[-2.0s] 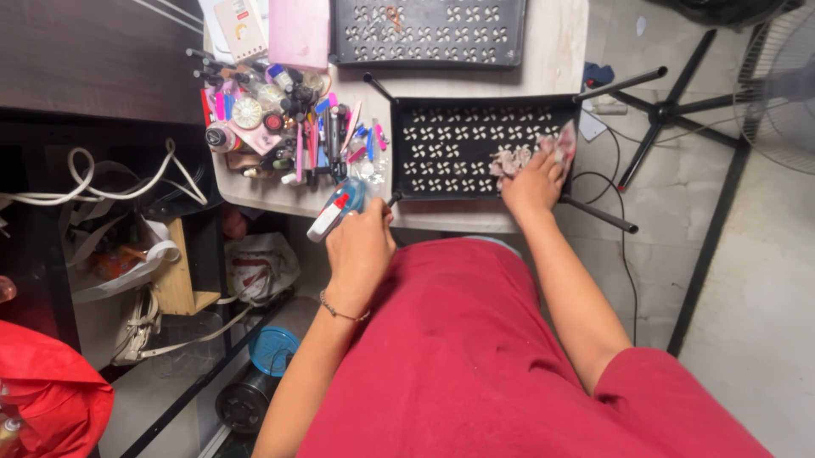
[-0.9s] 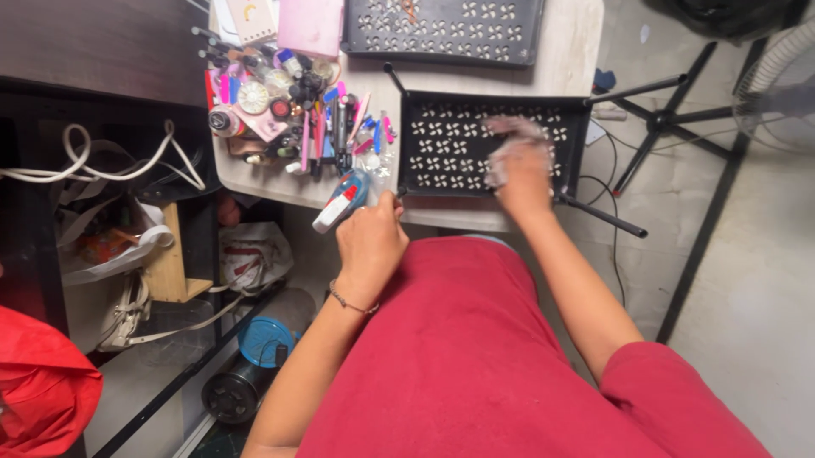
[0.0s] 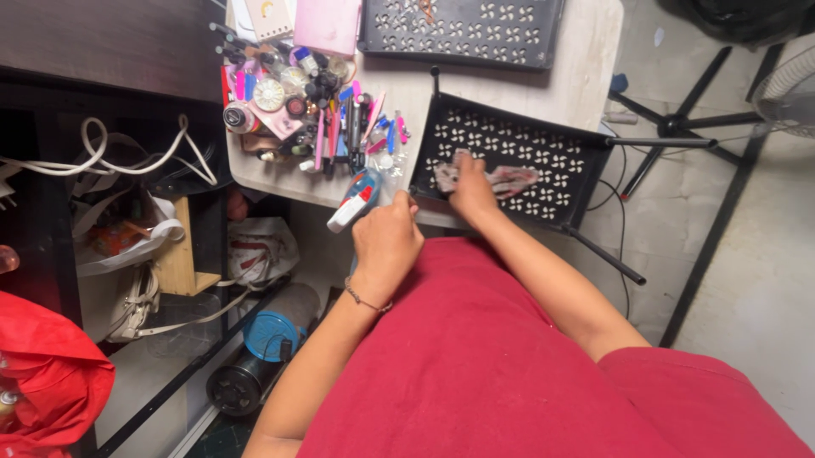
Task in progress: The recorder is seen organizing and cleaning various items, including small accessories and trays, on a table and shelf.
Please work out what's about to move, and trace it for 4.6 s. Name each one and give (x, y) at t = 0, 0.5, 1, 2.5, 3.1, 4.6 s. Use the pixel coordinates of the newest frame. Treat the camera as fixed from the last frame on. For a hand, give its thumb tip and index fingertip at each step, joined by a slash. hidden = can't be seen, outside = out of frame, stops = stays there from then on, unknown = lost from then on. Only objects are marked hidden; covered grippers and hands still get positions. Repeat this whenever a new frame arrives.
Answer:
black perforated tray with legs: (509, 163) (511, 170) (505, 168) (505, 179) (509, 173) (502, 173)
red and white checked cloth: (490, 178) (437, 147) (488, 147) (432, 147) (429, 178) (560, 175)
left hand: (413, 208)/(408, 209) (421, 212)/(413, 211) stops
right hand: (458, 191)/(462, 158) (445, 142)/(432, 136) (498, 154)/(529, 122) (422, 144)/(435, 107) (434, 188)/(428, 162) (562, 180)/(583, 162)

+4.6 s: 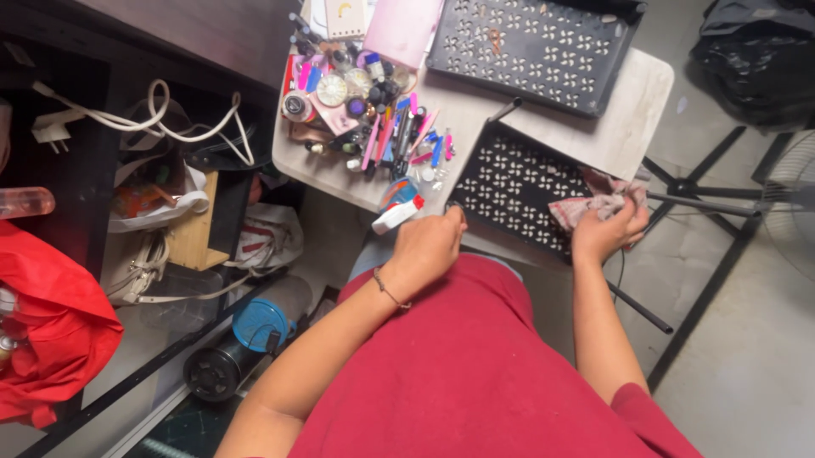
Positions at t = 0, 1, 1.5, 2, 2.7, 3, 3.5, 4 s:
black perforated tray with legs: (541, 193) (553, 193) (554, 194) (554, 190) (557, 187) (556, 186) (554, 190) (551, 192)
red and white checked cloth: (596, 204) (489, 157) (485, 151) (481, 174) (486, 161) (486, 162) (476, 166) (520, 162)
right hand: (597, 209)/(621, 193) (481, 182)/(476, 163) (479, 172)/(484, 140) (469, 206)/(462, 178) (465, 200)/(465, 170) (467, 194)/(464, 172) (463, 164)/(472, 159) (521, 176)/(530, 158)

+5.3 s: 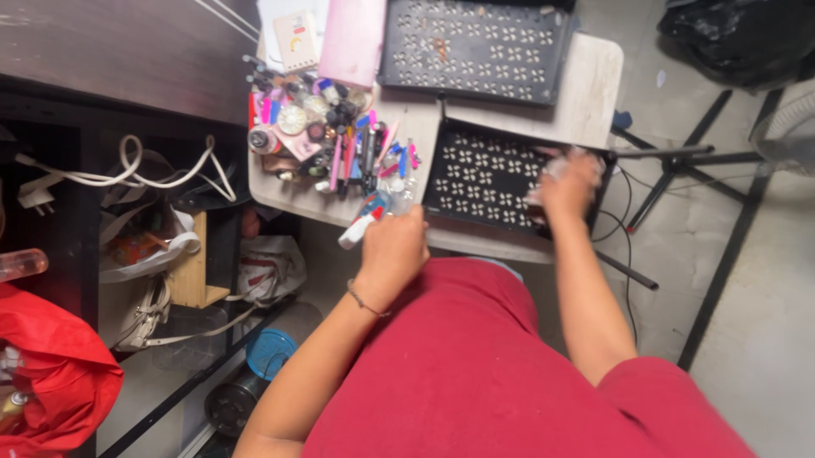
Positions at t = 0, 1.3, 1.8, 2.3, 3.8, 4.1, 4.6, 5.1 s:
black perforated tray with legs: (512, 179) (499, 177) (513, 179) (493, 192) stops
red and white checked cloth: (560, 172) (504, 171) (434, 158) (421, 137) (459, 172) (414, 167) (183, 198) outside
left hand: (423, 226)/(416, 227) (416, 217)/(406, 219) (416, 232)/(380, 184) (372, 182)/(370, 166) (408, 160)/(407, 123) (362, 201)/(358, 116) (2, 196)/outside outside
right hand: (545, 176)/(578, 149) (456, 197)/(465, 153) (435, 159)/(436, 145) (432, 166)/(414, 150) (475, 184)/(482, 164) (388, 183)/(404, 146) (125, 209)/(129, 147) outside

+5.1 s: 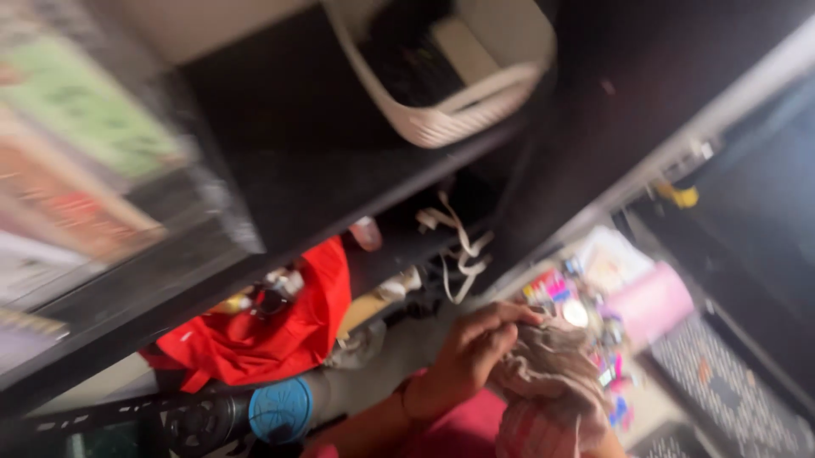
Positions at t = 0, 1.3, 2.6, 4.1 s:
black perforated tray with legs: (669, 444) hidden outside outside
red and white checked cloth: (554, 375) (289, 127) hidden hidden
left hand: (509, 331)/(530, 324) (468, 305)/(478, 290) outside outside
right hand: (501, 362)/(512, 330) (465, 302)/(486, 269) outside outside

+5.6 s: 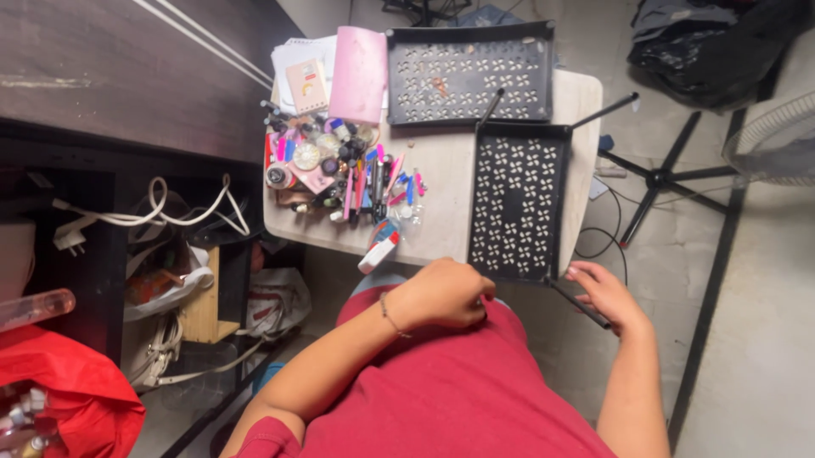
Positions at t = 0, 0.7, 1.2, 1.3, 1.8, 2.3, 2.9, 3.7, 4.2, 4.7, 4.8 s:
black perforated tray with legs: (518, 204) (488, 242) stops
blue spray bottle: (383, 242) (383, 242) (365, 280) (360, 283) (379, 271) (313, 301) (144, 359) (81, 295) (80, 300) (82, 309) (82, 309)
left hand: (479, 312)/(486, 301) (315, 253)/(316, 253) (332, 301)/(339, 284) (339, 314)/(342, 293) (353, 314)/(350, 288) (262, 347)/(243, 327) outside outside outside (8, 358)/outside (32, 360)/outside
right hand: (575, 272)/(572, 268) (412, 285)/(425, 259) (366, 283)/(383, 280) (360, 283)/(377, 283) (371, 282)/(375, 286) (313, 309)/(305, 296) (99, 404)/(107, 372) outside outside outside outside

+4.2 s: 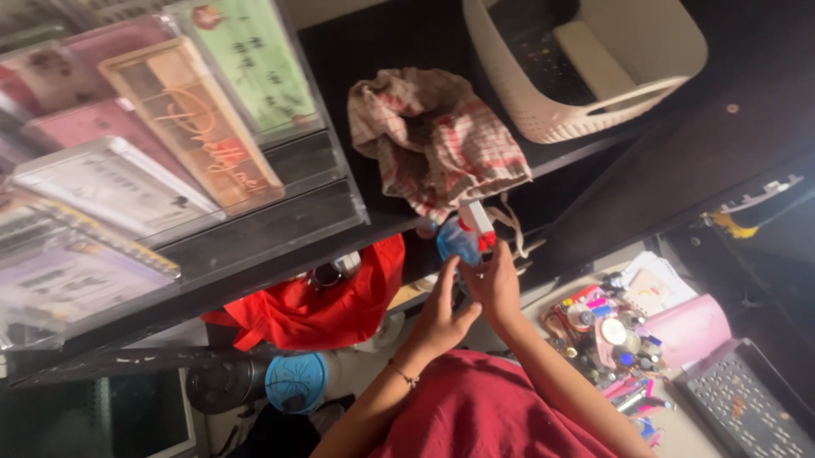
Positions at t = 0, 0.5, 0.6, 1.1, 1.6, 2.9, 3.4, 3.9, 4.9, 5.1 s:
slim pink makeup pen: (715, 421) (715, 421) (715, 421) (715, 421) (715, 421) (780, 448) (757, 449) outside outside outside
left hand: (481, 307)/(455, 256) (489, 317)/(453, 253) (498, 332)/(461, 266) (599, 431)/(608, 378) outside outside (747, 447)/(742, 438) outside/(740, 456) outside outside
right hand: (461, 263)/(489, 249) (471, 281)/(484, 255) (480, 291)/(491, 264) (596, 397)/(607, 377) outside outside outside (737, 455)/(720, 454) outside outside

